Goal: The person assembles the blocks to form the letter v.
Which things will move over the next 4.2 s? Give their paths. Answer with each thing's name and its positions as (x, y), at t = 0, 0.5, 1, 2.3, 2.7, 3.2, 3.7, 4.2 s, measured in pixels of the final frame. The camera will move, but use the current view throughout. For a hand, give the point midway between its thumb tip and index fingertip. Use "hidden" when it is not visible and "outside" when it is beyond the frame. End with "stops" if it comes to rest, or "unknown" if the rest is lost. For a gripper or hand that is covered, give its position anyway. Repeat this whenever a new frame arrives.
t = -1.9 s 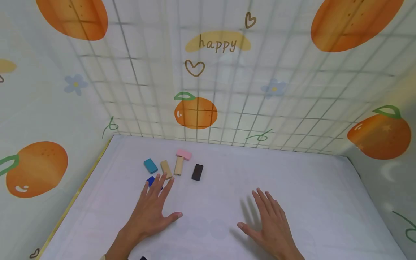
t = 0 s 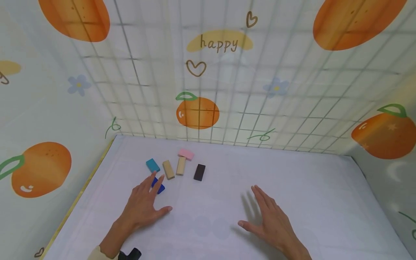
left hand: (182, 189) (179, 186) (177, 184) (174, 183) stops
right hand: (257, 201) (254, 198) (252, 196) (246, 191) (244, 190) (243, 189) (241, 188) (240, 187)

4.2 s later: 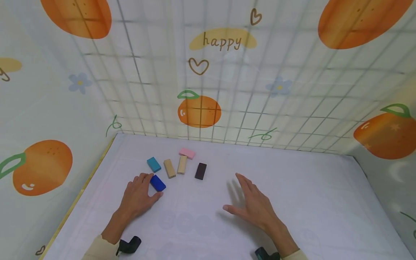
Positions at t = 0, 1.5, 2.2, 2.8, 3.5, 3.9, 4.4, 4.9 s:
right hand: (242, 187) (237, 184) (235, 182) (234, 180) (232, 178) stops

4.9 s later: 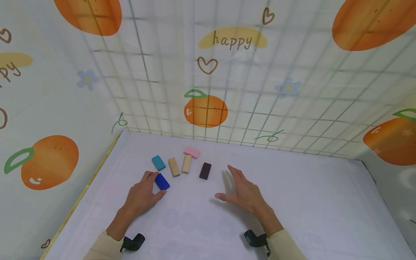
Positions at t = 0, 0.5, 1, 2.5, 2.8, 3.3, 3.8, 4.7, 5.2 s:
right hand: (235, 178) (235, 177) (235, 178) (230, 175) (228, 175) (227, 175) (226, 174) (222, 172) (222, 171)

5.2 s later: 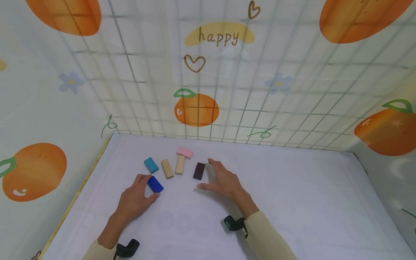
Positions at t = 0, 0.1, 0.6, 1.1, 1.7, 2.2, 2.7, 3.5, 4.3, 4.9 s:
black rectangular block: (199, 171) (199, 171) (199, 171) (199, 171) (199, 171) (199, 171) (199, 171) (200, 170) (208, 175) (214, 183)
right hand: (216, 171) (216, 171) (215, 169) (213, 168) (210, 167) (210, 168) (211, 169) (211, 169) (220, 174) (226, 181)

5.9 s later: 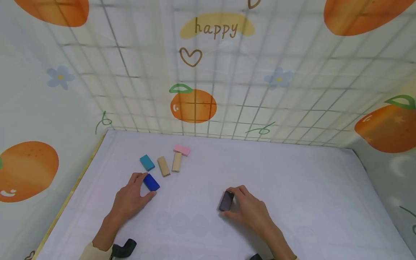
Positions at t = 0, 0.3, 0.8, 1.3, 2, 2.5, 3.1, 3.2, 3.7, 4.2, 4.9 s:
black rectangular block: (226, 201) (231, 208) (234, 215) (235, 218) (236, 225) stops
right hand: (237, 199) (241, 206) (244, 212) (245, 216) (246, 223) stops

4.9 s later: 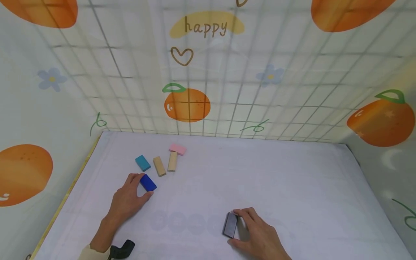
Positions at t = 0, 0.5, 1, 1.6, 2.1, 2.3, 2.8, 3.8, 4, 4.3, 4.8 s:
dark blue rectangular block: (148, 183) (156, 185) (167, 189) (178, 197) (180, 199) (182, 200) (187, 203) (197, 209) (199, 211) (202, 214) (205, 217)
left hand: (164, 181) (173, 183) (183, 187) (193, 195) (196, 197) (197, 198) (202, 201) (212, 208) (214, 210) (218, 212) (220, 215)

